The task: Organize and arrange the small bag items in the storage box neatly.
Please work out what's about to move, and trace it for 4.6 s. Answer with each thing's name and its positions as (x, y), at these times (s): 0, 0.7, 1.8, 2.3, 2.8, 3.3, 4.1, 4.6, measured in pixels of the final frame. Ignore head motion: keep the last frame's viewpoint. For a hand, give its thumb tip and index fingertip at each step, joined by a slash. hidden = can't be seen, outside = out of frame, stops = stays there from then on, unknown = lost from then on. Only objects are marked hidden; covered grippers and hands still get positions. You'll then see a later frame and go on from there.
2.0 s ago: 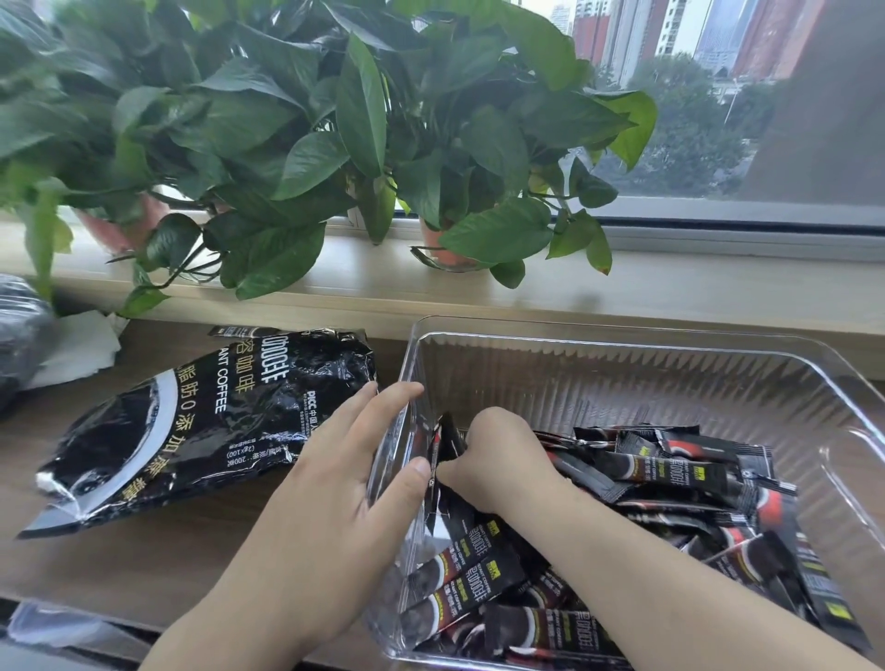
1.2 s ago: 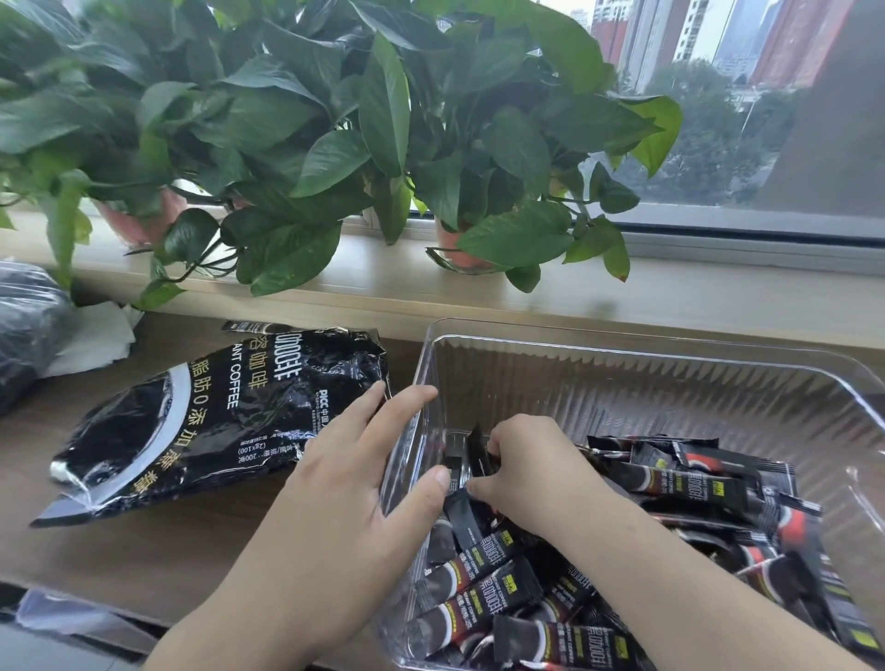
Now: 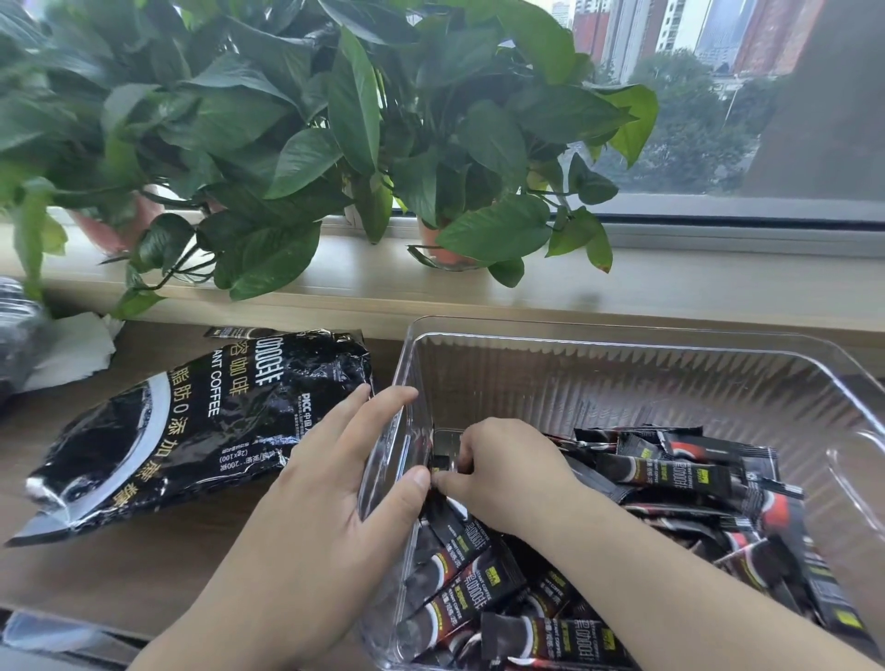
bundle of black coffee sachets: hidden hidden (603, 382) (620, 390) (632, 405) (567, 403) (560, 430) (582, 437)
black coffee sachet: (444, 463) (438, 466) hidden (459, 485) stops
black coffee sachet: hidden hidden hidden (775, 469) (775, 469) (775, 469) (687, 391) (605, 454)
left hand: (421, 487)/(424, 379) (424, 478)/(421, 377) (556, 465)/(527, 391) (596, 389)/(611, 389) (642, 423)/(628, 395) (589, 426)/(570, 393) (577, 451)/(559, 417) (600, 461)/(583, 425)
right hand: (432, 467)/(469, 476) (443, 469)/(463, 469) (599, 348)/(611, 370) (639, 394)/(657, 362) (639, 396)/(639, 400) (662, 401)/(656, 399) (681, 402)/(678, 415) (594, 415)/(574, 448)

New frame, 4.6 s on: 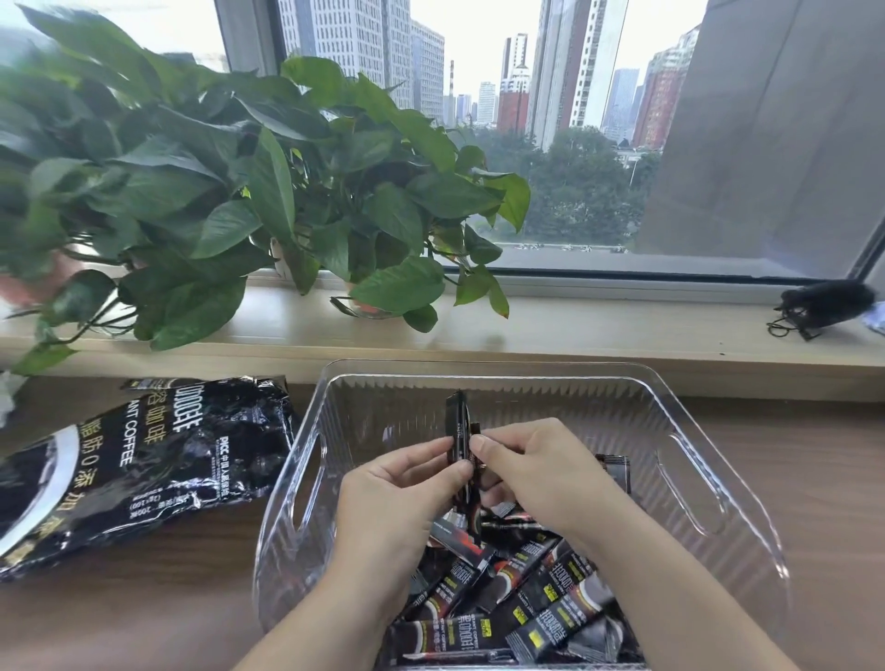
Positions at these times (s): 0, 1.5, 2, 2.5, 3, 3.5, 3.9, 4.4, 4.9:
bundle of black coffee sachets: (462, 454) (484, 465) (483, 467) (486, 468) (488, 477) (486, 480) (487, 487) (492, 484) (505, 468)
black coffee sachet with yellow label: hidden hidden hidden hidden hidden (462, 470) (459, 590) (459, 590) (476, 569)
left hand: (475, 472)/(463, 443) (507, 504)/(474, 470) (504, 501)/(479, 477) (506, 502)/(494, 482) (512, 504)/(491, 482) (514, 506)/(502, 490) (511, 508)/(510, 496) (511, 504)/(494, 484) (464, 572)/(468, 552)
right hand: (472, 435)/(455, 463) (474, 449)/(470, 456) (480, 441)/(475, 383) (483, 437)/(478, 390) (493, 439)/(483, 400) (491, 433)/(487, 413) (479, 447)/(480, 429) (477, 468)/(483, 456) (495, 445)/(494, 433)

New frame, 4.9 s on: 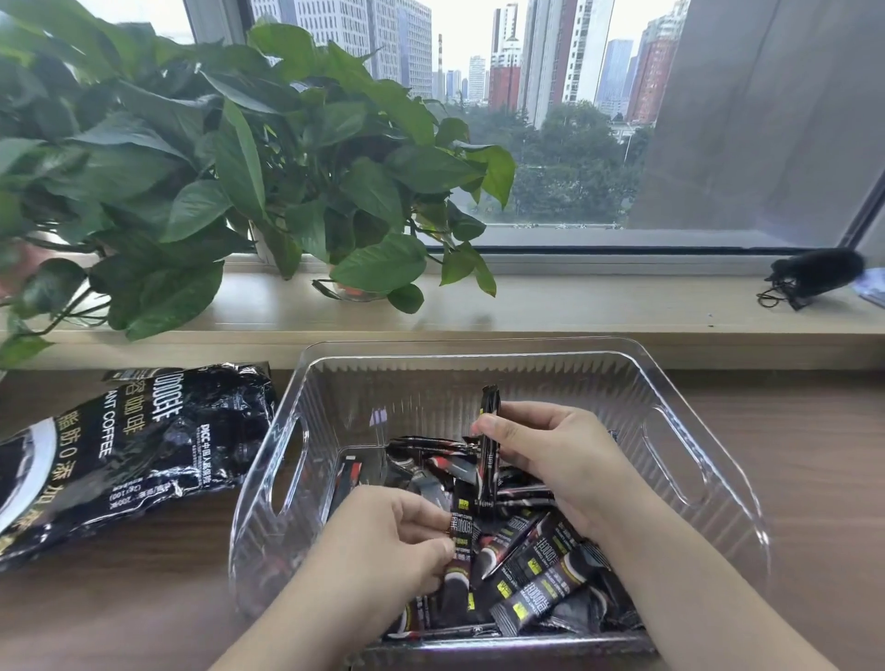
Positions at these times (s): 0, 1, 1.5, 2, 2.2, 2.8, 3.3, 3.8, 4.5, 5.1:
bundle of black coffee sachets: (488, 445) (481, 457) (470, 463) (454, 463) (451, 463) (447, 457) (419, 466) (422, 465) (428, 457) (451, 473)
black coffee sachet with yellow label: (459, 546) (443, 444) hidden hidden hidden hidden hidden hidden hidden hidden
black coffee sachet: hidden hidden hidden hidden hidden hidden (491, 506) (510, 437) (437, 447) hidden
left hand: (448, 550)/(453, 529) (478, 441)/(449, 471) (485, 488)/(453, 472) (476, 490)/(441, 465) (477, 489)/(437, 471) (474, 485)/(433, 473) (449, 474)/(409, 471) (447, 479)/(411, 474) (448, 472)/(409, 471) (471, 493)/(434, 489)
right hand: (476, 422)/(479, 412) (474, 438)/(477, 424) (468, 450)/(469, 431) (457, 447)/(456, 437) (455, 456)/(463, 448) (459, 433)/(459, 448) (496, 512)/(501, 489) (520, 442)/(554, 459) (451, 453)/(443, 440) (459, 452)/(462, 459)

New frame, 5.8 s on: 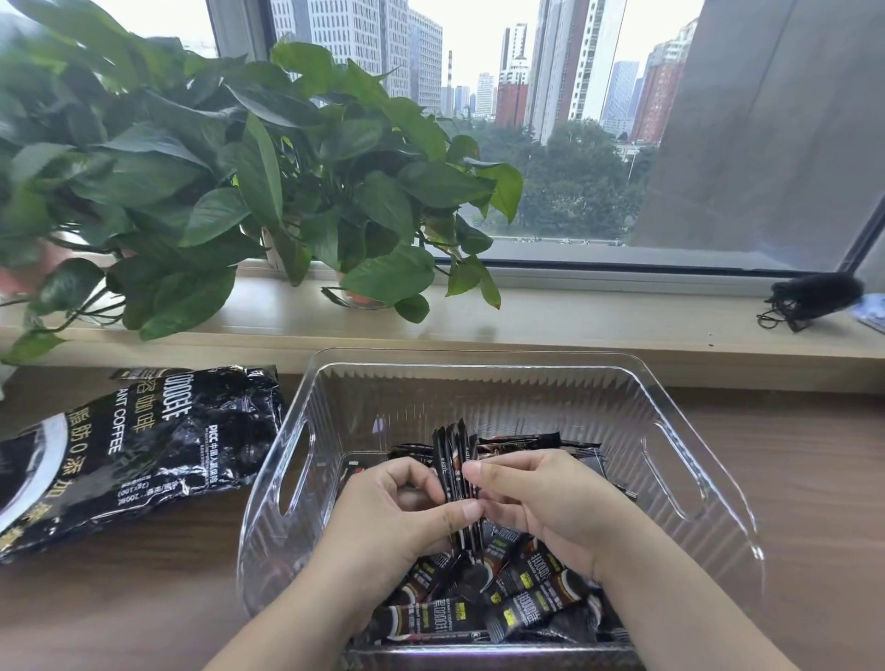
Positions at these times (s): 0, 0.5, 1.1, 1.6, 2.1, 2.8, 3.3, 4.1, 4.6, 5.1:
bundle of black coffee sachets: (459, 486) (457, 487) (432, 479) (425, 476) (426, 473) (430, 471) (442, 477) (414, 479) (387, 478) (384, 493)
black and red coffee sachet: (495, 559) (495, 559) (495, 559) (488, 558) (500, 549) (500, 426) (464, 470) hidden hidden hidden
left hand: (487, 511)/(442, 505) (488, 514)/(437, 503) (465, 494)/(416, 495) (458, 489)/(410, 492) (461, 489)/(412, 492) (464, 490)/(414, 495) (467, 496)/(419, 495) (422, 467)/(396, 467) (379, 462)/(368, 452) (367, 485)/(368, 490)
right hand: (463, 467)/(458, 481) (464, 479)/(466, 477) (510, 445)/(509, 446) (491, 564)/(465, 543) (516, 540)/(496, 529) (498, 441)/(504, 432) (453, 476)/(457, 473) (421, 471)/(435, 482) (393, 469)/(400, 471) (385, 478)/(397, 492)

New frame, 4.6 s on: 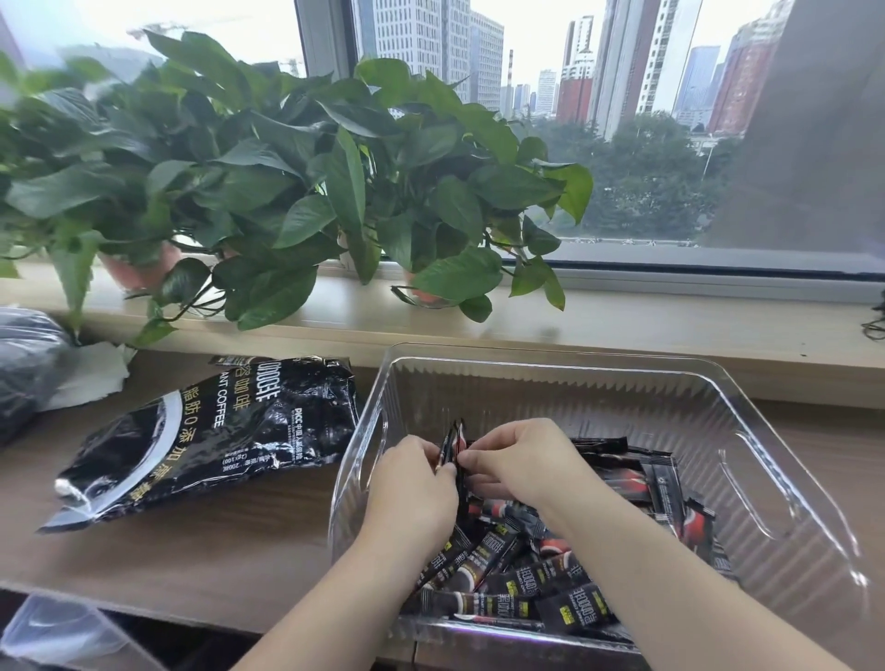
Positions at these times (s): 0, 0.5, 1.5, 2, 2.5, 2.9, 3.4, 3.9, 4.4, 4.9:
bundle of black coffee sachets: (454, 468) (450, 483) (429, 469) (425, 463) (425, 473) (425, 458) (426, 455) (429, 455) (437, 454) (441, 446)
left hand: (446, 452)/(435, 443) (435, 473)/(436, 477) (432, 498)/(431, 491) unknown
right hand: (460, 460)/(466, 463) (451, 468)/(462, 483) (440, 463)/(463, 483) (411, 451)/(461, 461) (410, 456)/(462, 465) (414, 456)/(469, 460) (416, 463)/(458, 459) (435, 459)/(471, 455) (434, 463)/(472, 463) (435, 462)/(465, 464)

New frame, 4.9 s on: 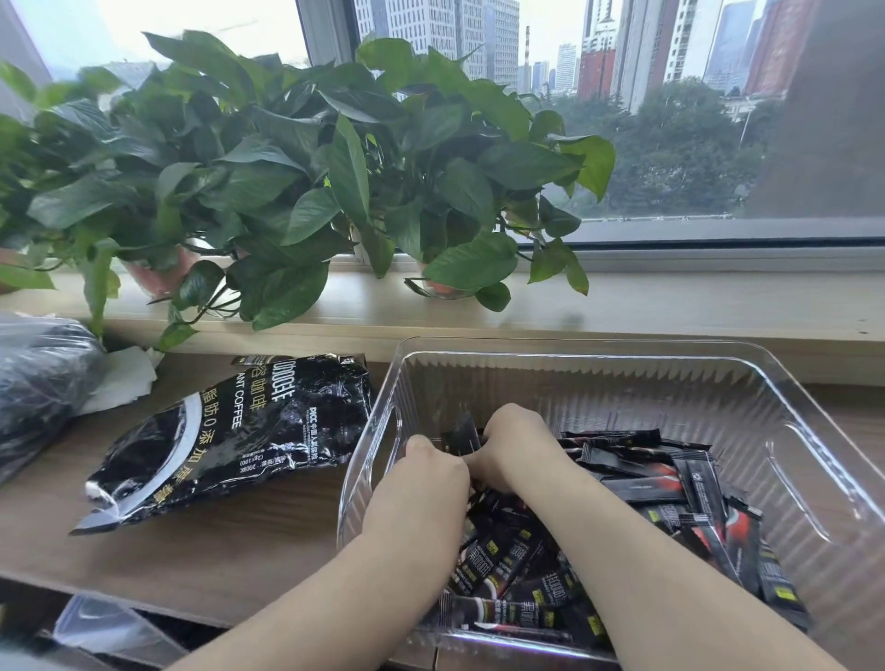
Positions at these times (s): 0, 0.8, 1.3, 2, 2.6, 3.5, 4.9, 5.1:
bundle of black coffee sachets: (458, 443) (451, 448) (439, 452) (441, 459) (446, 450) (417, 472) stops
left hand: (421, 486)/(440, 467) (431, 478)/(438, 452) (423, 495)/(437, 473) (427, 509)/(433, 488) (470, 487)/(461, 488) (362, 454)/(390, 392) stops
right hand: (453, 459)/(485, 461) (447, 450)/(479, 465) (451, 454)/(485, 465) (458, 458)/(486, 467) (453, 455)/(490, 469) (443, 452)/(466, 477) (474, 491)/(517, 469) (541, 491)/(553, 479)

